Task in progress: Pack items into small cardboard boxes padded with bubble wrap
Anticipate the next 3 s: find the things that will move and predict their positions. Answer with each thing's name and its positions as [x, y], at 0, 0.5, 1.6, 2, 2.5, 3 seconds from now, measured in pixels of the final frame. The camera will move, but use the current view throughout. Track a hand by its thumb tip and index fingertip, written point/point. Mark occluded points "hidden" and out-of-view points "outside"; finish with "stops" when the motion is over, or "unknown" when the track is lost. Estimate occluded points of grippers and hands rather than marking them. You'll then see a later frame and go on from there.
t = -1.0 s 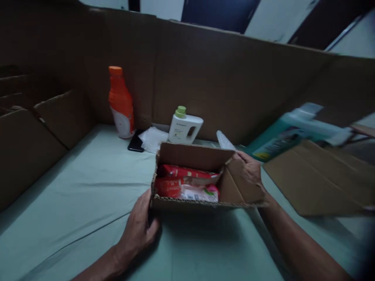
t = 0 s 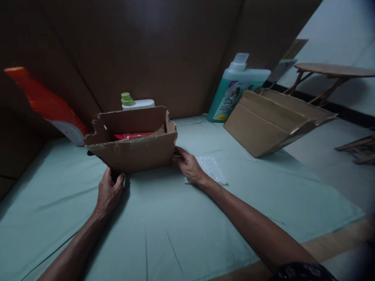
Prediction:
long bubble wrap sheet: [208, 170] [193, 170] [153, 220] [150, 231] [158, 258] [164, 243]
left hand: [124, 172]/[120, 170] [122, 172]/[122, 165] [127, 245]/[137, 224] [117, 258]/[126, 228] outside unknown
right hand: [173, 157]/[167, 146] [182, 171]/[178, 159] [213, 185]/[211, 178] [174, 217]/[168, 202] [182, 210]/[173, 207] [165, 177]/[163, 168]

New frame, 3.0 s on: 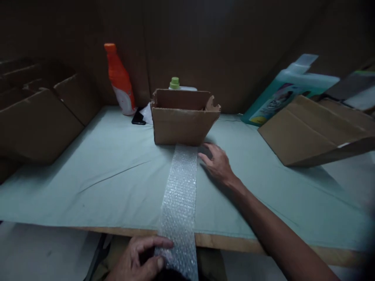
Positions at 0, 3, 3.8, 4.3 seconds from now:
long bubble wrap sheet: [180, 203] [173, 186] [174, 183] [173, 189]
right hand: [195, 153]/[193, 147] [179, 222]/[171, 219] [182, 215]/[174, 206] [181, 215]/[175, 202]

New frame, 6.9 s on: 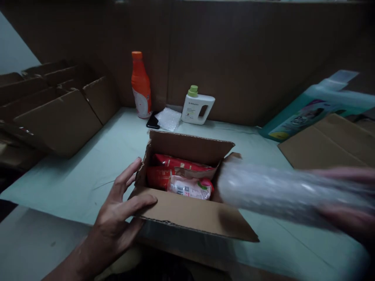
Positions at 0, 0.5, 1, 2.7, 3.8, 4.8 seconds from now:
cardboard box with red packets: [189, 187] [186, 185] [186, 177] [115, 115] [114, 110] [113, 104]
left hand: [137, 205]/[157, 201] [143, 201]/[155, 194] [143, 194]/[134, 168] unknown

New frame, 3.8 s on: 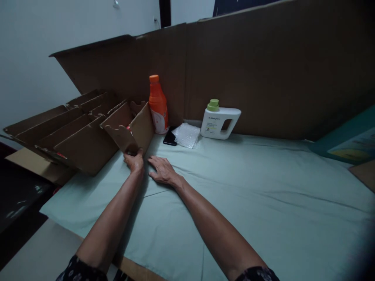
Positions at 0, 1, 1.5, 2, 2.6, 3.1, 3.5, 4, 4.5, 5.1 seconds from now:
cardboard box with white and purple packs: [366, 173] [366, 173] [366, 173] [366, 173] outside outside [276, 220] [248, 177] [239, 170] [237, 166]
bubble wrap sheet: [186, 134] [186, 134] [186, 134] [186, 134] [186, 134] [186, 134] [186, 134] [186, 134] [184, 136] [154, 145]
left hand: [139, 147]/[131, 147] [155, 169]/[157, 163] [190, 230]/[206, 215] outside outside outside [193, 225]/[187, 195] [206, 198]/[203, 177] [178, 142]/[179, 140] [154, 133]/[149, 137]
right hand: [149, 173]/[147, 160] [149, 189]/[150, 178] unknown

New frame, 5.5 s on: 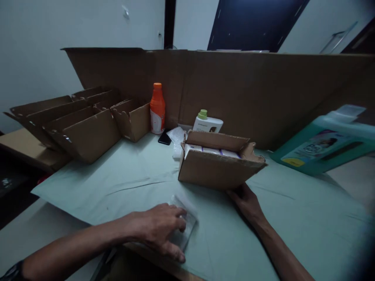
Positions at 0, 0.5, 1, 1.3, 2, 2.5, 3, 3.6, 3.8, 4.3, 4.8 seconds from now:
cardboard box with white and purple packs: [216, 162] [219, 162] [220, 163] [216, 160] [208, 164] [208, 164] [208, 164] [207, 167] [206, 172] [208, 175] [208, 175]
bubble wrap sheet: [181, 222] [179, 218] [179, 218] [179, 218] [179, 218] [176, 227] [194, 226] [197, 225] [197, 225] [189, 221] [194, 224]
bubble wrap sheet: [178, 148] [177, 148] [181, 133] stops
left hand: [178, 236]/[181, 229] [174, 158]/[176, 153] [177, 126]/[176, 120] [163, 172]/[165, 168] [170, 193]/[168, 173] [163, 218]/[165, 218] [167, 210]/[179, 201] [176, 185]/[176, 177] [171, 193]/[171, 183] [169, 220]/[176, 213] [166, 220]/[161, 223]
right hand: [227, 188]/[230, 182] [228, 189]/[231, 183] [230, 191]/[232, 186] [227, 190]/[229, 183] [228, 208]/[224, 197] [203, 201]/[201, 204] [240, 240]/[242, 239] [225, 194]/[224, 189] [229, 204]/[226, 197] [206, 237]/[199, 224] [224, 232]/[227, 237]

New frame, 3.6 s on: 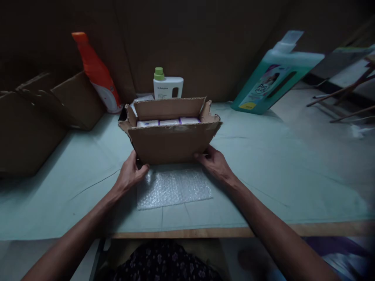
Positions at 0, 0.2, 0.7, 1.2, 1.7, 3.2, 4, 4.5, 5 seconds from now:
cardboard box with white and purple packs: [171, 133] [169, 138] [169, 141] [169, 141] [169, 141] [169, 141] [184, 150] [32, 150] [32, 139]
bubble wrap sheet: [174, 188] [174, 188] [167, 188] [172, 189] [179, 198] [167, 128] [180, 145] [17, 143] [11, 141]
left hand: [146, 162]/[146, 154] [143, 171]/[141, 162] [147, 195]/[154, 186] [144, 197]/[141, 201] [143, 212]/[154, 207] [125, 123]/[130, 121] [157, 179]/[144, 153] [45, 177]/[13, 177] [56, 167]/[41, 163]
right hand: [193, 153]/[193, 148] [198, 160]/[196, 155] [183, 195]/[176, 187] [198, 184]/[201, 186] [214, 202]/[202, 200] unknown

